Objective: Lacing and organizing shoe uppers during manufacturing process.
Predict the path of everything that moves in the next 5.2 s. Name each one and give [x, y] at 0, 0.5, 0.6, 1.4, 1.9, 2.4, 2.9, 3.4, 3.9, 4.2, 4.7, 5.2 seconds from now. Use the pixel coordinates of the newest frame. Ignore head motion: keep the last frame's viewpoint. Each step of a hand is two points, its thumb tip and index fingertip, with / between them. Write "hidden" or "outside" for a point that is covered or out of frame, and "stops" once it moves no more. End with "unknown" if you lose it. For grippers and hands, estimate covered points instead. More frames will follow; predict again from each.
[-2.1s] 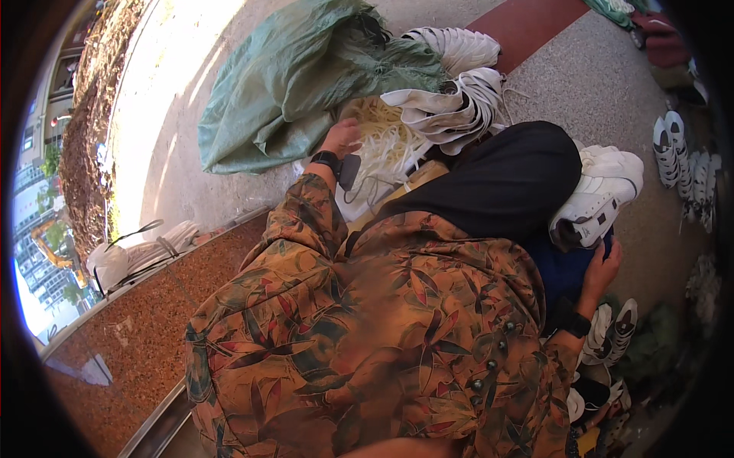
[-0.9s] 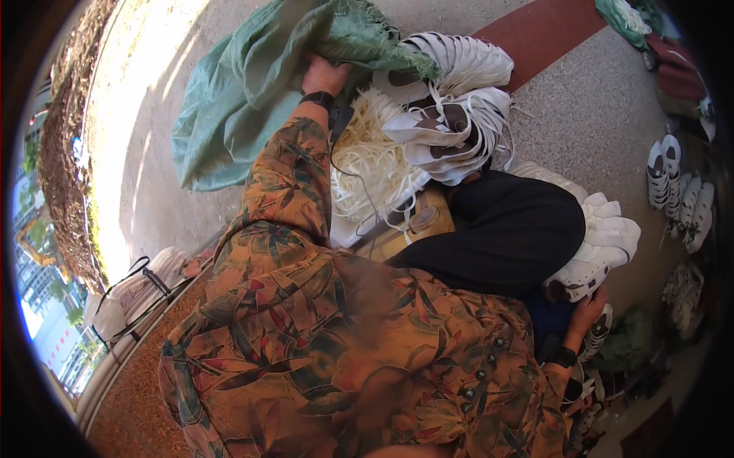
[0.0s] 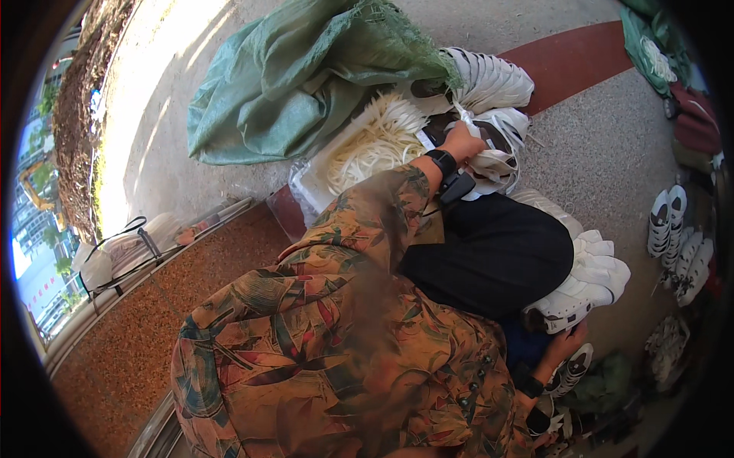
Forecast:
stack of white and brown laced shoe uppers: [493, 147] [507, 147] [520, 144] [532, 136] stops
bundle of cream shoelaces: [376, 145] [376, 145] [376, 145] [376, 145] [391, 147] [394, 146] [344, 173] [379, 159] [379, 159] [379, 159] [383, 154] [368, 172]
left hand: [482, 149]/[470, 132] [482, 157]/[473, 134] [492, 153]/[484, 128] [369, 152]/[370, 152] [369, 146]/[361, 134] [379, 182]/[369, 167] [303, 177]/[316, 167] [329, 165]/[328, 160] [361, 195]/[357, 191] [321, 158]/[318, 151] [359, 199]/[355, 193] [344, 167]/[338, 158]

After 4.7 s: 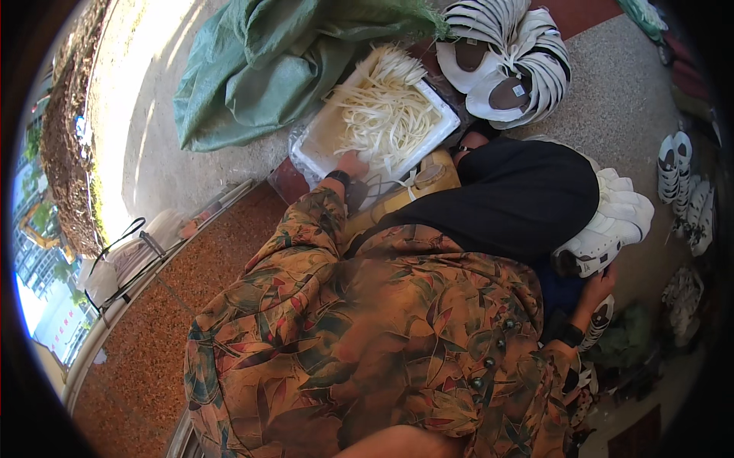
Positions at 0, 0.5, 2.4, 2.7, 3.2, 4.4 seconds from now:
bundle of cream shoelaces: [384, 112] [375, 123] [643, 236] [634, 212] [634, 236] [531, 256]
left hand: [366, 162]/[361, 157] [348, 125]/[340, 116] [358, 97]/[365, 100] [393, 98]/[407, 57] [601, 314]/[677, 228] [475, 283]/[534, 231]
right hand: [601, 263]/[608, 255] [600, 255]/[608, 245] [684, 315]/[711, 234] [668, 307]/[711, 240] [580, 289]/[618, 214] [581, 274]/[589, 282]

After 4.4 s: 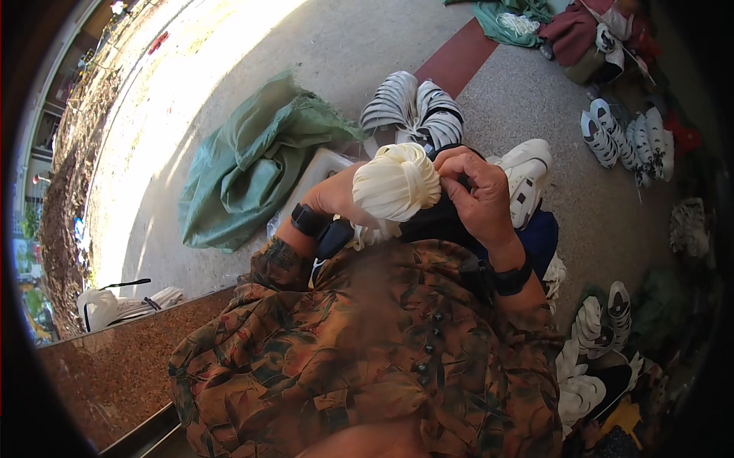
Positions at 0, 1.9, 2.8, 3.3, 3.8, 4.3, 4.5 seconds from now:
bundle of cream shoelaces: [395, 185] [368, 173] stops
single flat cream shoelace: hidden [581, 246] [476, 223] [487, 232] [526, 200] [507, 179] [507, 176]
white shoe uppers with dark tongue patches: [522, 181] [522, 181] [522, 181] [522, 181] [522, 181] [510, 186] [506, 185]
left hand: [377, 230]/[405, 183] [376, 159]/[367, 132] [326, 85]/[320, 97] [377, 142]/[377, 133] [526, 201]/[525, 201] [503, 178]/[500, 179] [505, 175]/[501, 172]
right hand: [445, 181]/[443, 174] [584, 248]/[578, 250] [538, 289]/[533, 290] [540, 264]/[539, 267] [527, 203]/[529, 205] [514, 185]/[519, 186] [512, 181]/[516, 183]

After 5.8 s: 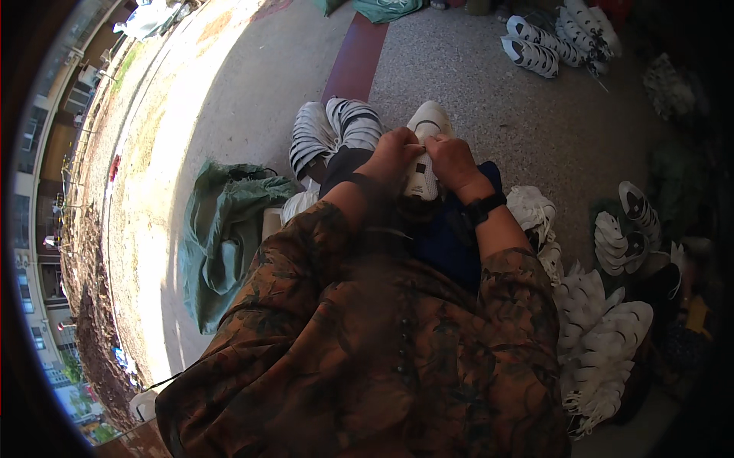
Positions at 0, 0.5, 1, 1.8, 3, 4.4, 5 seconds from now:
single flat cream shoelace: [422, 147] [437, 150] [429, 148] [415, 149] [394, 156] [387, 157] [394, 155]
white shoe uppers with dark tongue patches: [424, 158] [430, 163] [431, 159] [431, 159] [425, 161] [430, 145] [432, 145]
left hand: [420, 148]/[415, 147] [422, 151]/[420, 148] [315, 152]/[317, 152] [199, 232]/[197, 235] [321, 204]/[319, 210] [441, 170]/[441, 165] [428, 189]/[423, 188]
right hand: [432, 149]/[432, 147] [452, 151]/[455, 150] [566, 170]/[567, 173] [574, 215]/[576, 218] [445, 148]/[445, 148] [449, 153]/[448, 154] [454, 154]/[455, 147]

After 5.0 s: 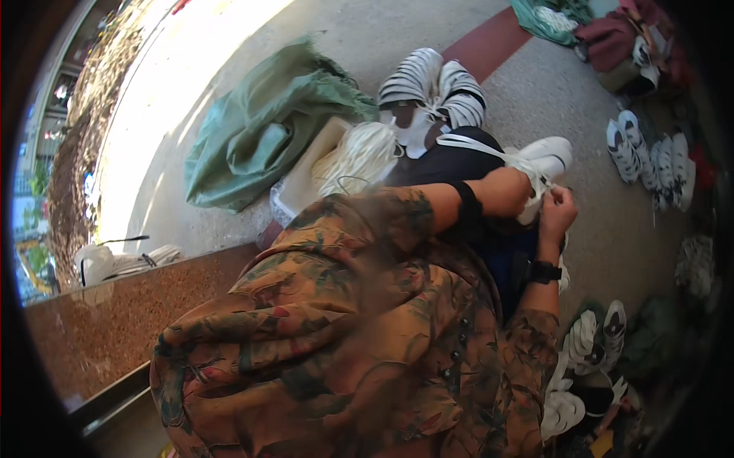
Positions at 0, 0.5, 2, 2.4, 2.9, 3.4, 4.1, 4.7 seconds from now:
single flat cream shoelace: [505, 157] [526, 170] [530, 168] [533, 166] [530, 167] [480, 144] [478, 137] [523, 168]
left hand: [518, 207]/[514, 203] [524, 169]/[522, 165] [527, 169]/[529, 161] [529, 168]/[529, 162] [524, 168]/[525, 162] [529, 172]/[532, 162] [519, 179]/[514, 173] [515, 170]/[514, 166]
right hand: [548, 193]/[551, 188] [530, 188]/[538, 178] [532, 182]/[536, 175] [531, 182]/[537, 174] [530, 183]/[538, 171] [532, 183]/[540, 176] [531, 178]/[534, 177] [521, 177]/[526, 177]

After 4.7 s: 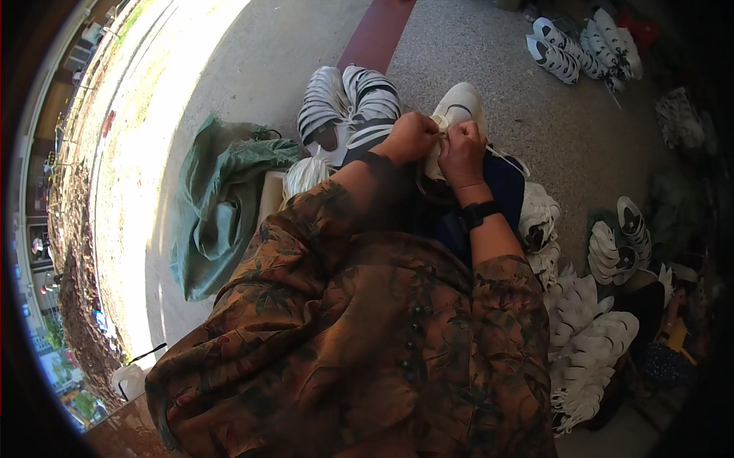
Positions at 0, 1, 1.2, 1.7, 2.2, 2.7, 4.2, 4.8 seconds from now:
single flat cream shoelace: [442, 132] [439, 126] [440, 134] [490, 141] [466, 128] [450, 134] [593, 229] [598, 218]
left hand: [435, 138]/[434, 134] [435, 139]/[433, 138] [434, 137]/[433, 132] [446, 158]/[443, 155] [443, 138]/[442, 135] [447, 130]/[447, 123] [438, 132]/[440, 123] [452, 128]/[453, 126]
right hand: [444, 141]/[448, 138] [448, 141]/[445, 138] [455, 141]/[451, 144] [545, 144]/[540, 150] [461, 134]/[467, 119] [451, 137]/[444, 134] unknown

